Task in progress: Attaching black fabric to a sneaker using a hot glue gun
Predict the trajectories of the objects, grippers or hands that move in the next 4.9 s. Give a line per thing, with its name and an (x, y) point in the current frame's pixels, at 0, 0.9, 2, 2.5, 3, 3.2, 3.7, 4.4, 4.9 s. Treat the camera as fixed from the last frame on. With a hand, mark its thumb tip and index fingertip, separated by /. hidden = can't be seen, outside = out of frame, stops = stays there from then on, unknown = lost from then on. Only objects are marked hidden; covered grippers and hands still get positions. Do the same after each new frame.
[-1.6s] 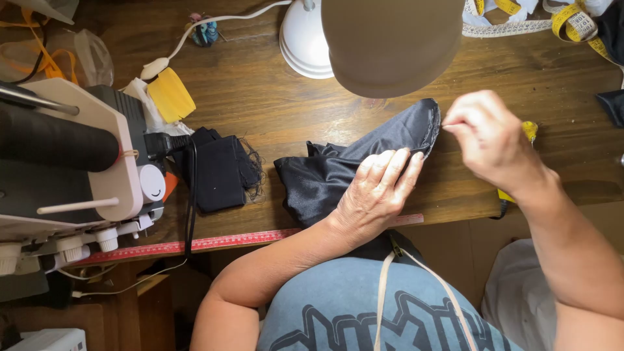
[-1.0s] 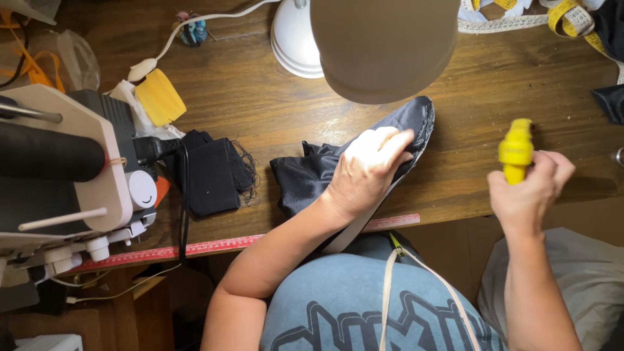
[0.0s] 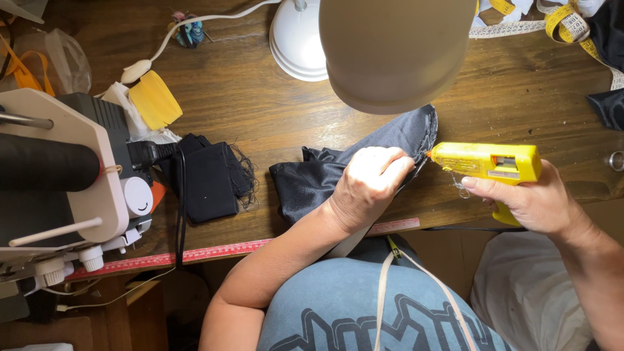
yellow hot glue gun: (492, 168) (498, 173) (497, 165) (492, 158) (498, 159) (489, 161) (488, 152) (510, 139) (501, 145)
left hand: (399, 158)/(405, 169) (407, 159)/(398, 173) (405, 153)/(402, 167) (415, 158)/(407, 161) (405, 160)/(419, 161) (410, 161)/(411, 169) (409, 160)/(416, 163) stops
right hand: (470, 187)/(465, 166) (474, 195)/(475, 175) (472, 178)/(473, 168) (473, 177)/(465, 169) (487, 182)/(473, 174) (478, 182)/(464, 177) (475, 173)/(463, 168) (494, 160)/(481, 150) (486, 170)/(471, 160)

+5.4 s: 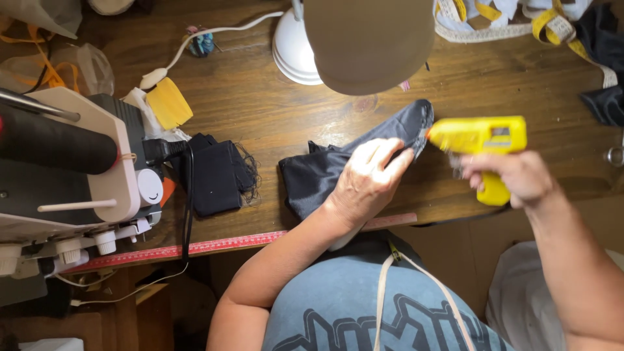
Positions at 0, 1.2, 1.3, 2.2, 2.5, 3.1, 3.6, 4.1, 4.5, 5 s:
sneaker covered in black satin fabric: (354, 173) (375, 178) (369, 176) (369, 166) (362, 157) (375, 167) (393, 166) (392, 159) (394, 167) (397, 172)
left hand: (394, 158)/(410, 151) (355, 241)/(305, 194) (349, 245)/(309, 204) (338, 220)/(335, 196) (338, 208)/(332, 179) (352, 200)/(368, 178) (357, 194)/(355, 168) (399, 213)/(412, 198) (404, 169)/(451, 169) (391, 160)/(403, 165)
right hand: (468, 164)/(460, 160) (430, 208)/(452, 157) (437, 215)/(443, 158) (417, 215)/(436, 176) (340, 224)/(352, 169) (367, 235)/(391, 223) (451, 200)/(444, 199) (417, 222)/(422, 194) (438, 221)/(424, 218) (418, 224)/(421, 209)

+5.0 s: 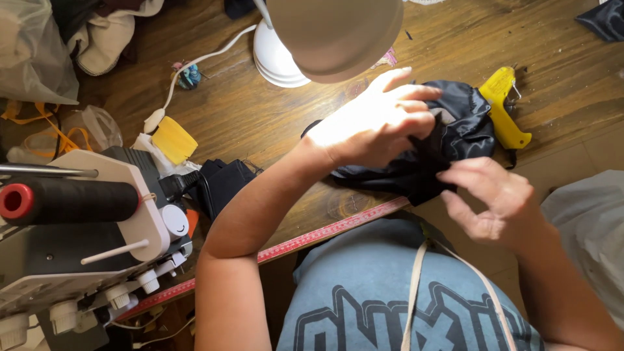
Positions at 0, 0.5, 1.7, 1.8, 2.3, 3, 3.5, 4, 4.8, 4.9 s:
sneaker covered in black satin fabric: (409, 146) (403, 145) (401, 139) (401, 140) (403, 145) (405, 144) (402, 141) (399, 137) stops
left hand: (401, 136)/(413, 138) (433, 101)/(451, 96) (428, 187)/(419, 193) (425, 189)/(423, 196) (429, 202)/(435, 189) (439, 168)/(459, 157) (439, 159)/(427, 118) (429, 171)/(408, 147) (435, 182)/(435, 161) (438, 183)/(432, 160)
right hand: (445, 191)/(443, 176) (452, 166)/(461, 164) (466, 156)/(461, 159) (465, 157)/(461, 158) (453, 147)/(438, 155) (459, 140)/(445, 145) (447, 160)/(446, 143) (452, 132)/(456, 127) (453, 156)/(457, 155) (452, 160)/(460, 151)

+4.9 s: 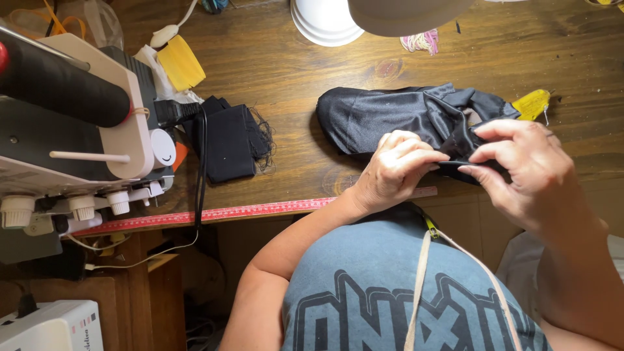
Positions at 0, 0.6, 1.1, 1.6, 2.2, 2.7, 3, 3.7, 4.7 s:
sneaker covered in black satin fabric: (415, 124) (415, 123) (412, 127) (413, 136) (410, 139) (413, 127) (412, 125) (407, 128) (412, 125)
left hand: (441, 185)/(445, 159) (442, 186)/(442, 158) (437, 154)/(433, 136) (464, 138)/(469, 128) (473, 123)/(463, 114) (415, 163)/(408, 151) (413, 149)/(407, 147) (413, 143)/(402, 144) (418, 145)/(423, 126)
right hand: (466, 164)/(478, 156) (461, 164)/(476, 162) (462, 159)/(480, 162) (463, 151)/(476, 146) (460, 152)/(484, 125) (468, 130)/(482, 132) (474, 138)/(490, 128) (455, 156)/(452, 123) (454, 145)/(459, 159)

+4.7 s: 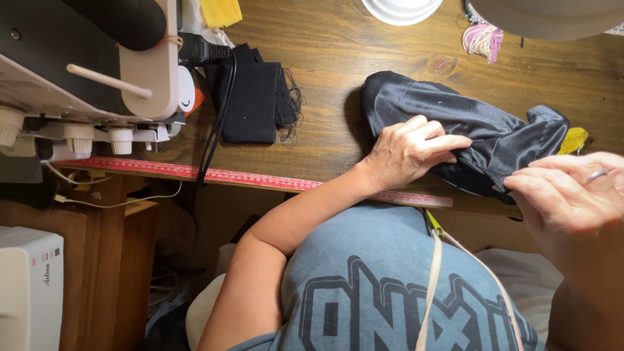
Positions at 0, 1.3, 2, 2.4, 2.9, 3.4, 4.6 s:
left hand: (455, 156)/(468, 138) (409, 164)/(412, 151) (410, 166)/(415, 161) (414, 164)/(393, 164) (428, 156)/(413, 157) (436, 159)/(431, 157) (436, 163)/(436, 161)
right hand: (511, 170)/(511, 185) (512, 182)/(512, 180) (518, 182)/(514, 190) (514, 174)/(519, 182) (515, 171)/(522, 174) (509, 171)/(527, 161) (423, 233)/(428, 235)

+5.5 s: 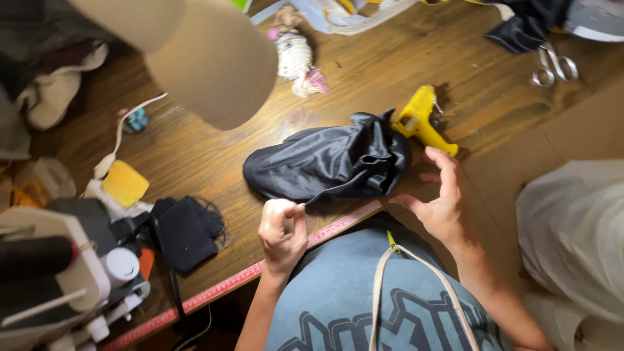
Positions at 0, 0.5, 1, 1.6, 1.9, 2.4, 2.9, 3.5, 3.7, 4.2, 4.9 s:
sneaker covered in black satin fabric: (330, 162) (336, 167) (339, 194) (329, 194) (319, 195) (315, 192) (307, 195) (309, 200) (314, 200) (312, 199) (304, 188)
left hand: (299, 204)/(299, 210) (258, 199)/(241, 197) (257, 203)/(251, 187) (261, 226)/(235, 208) (271, 214)/(231, 190) (270, 205)/(269, 203) (262, 212)/(259, 200) (271, 209)/(259, 195) (274, 190)/(258, 194) (271, 210)/(233, 185) (271, 199)/(233, 161)
right hand: (390, 194)/(430, 149) (382, 191)/(403, 144) (392, 196)/(409, 162) (415, 176)/(413, 165) (360, 163)/(379, 125) (373, 242)/(367, 242) (330, 226)/(325, 181) (288, 176)/(285, 169) (285, 178)/(282, 171) (283, 174)/(282, 170) (268, 169)/(265, 164)

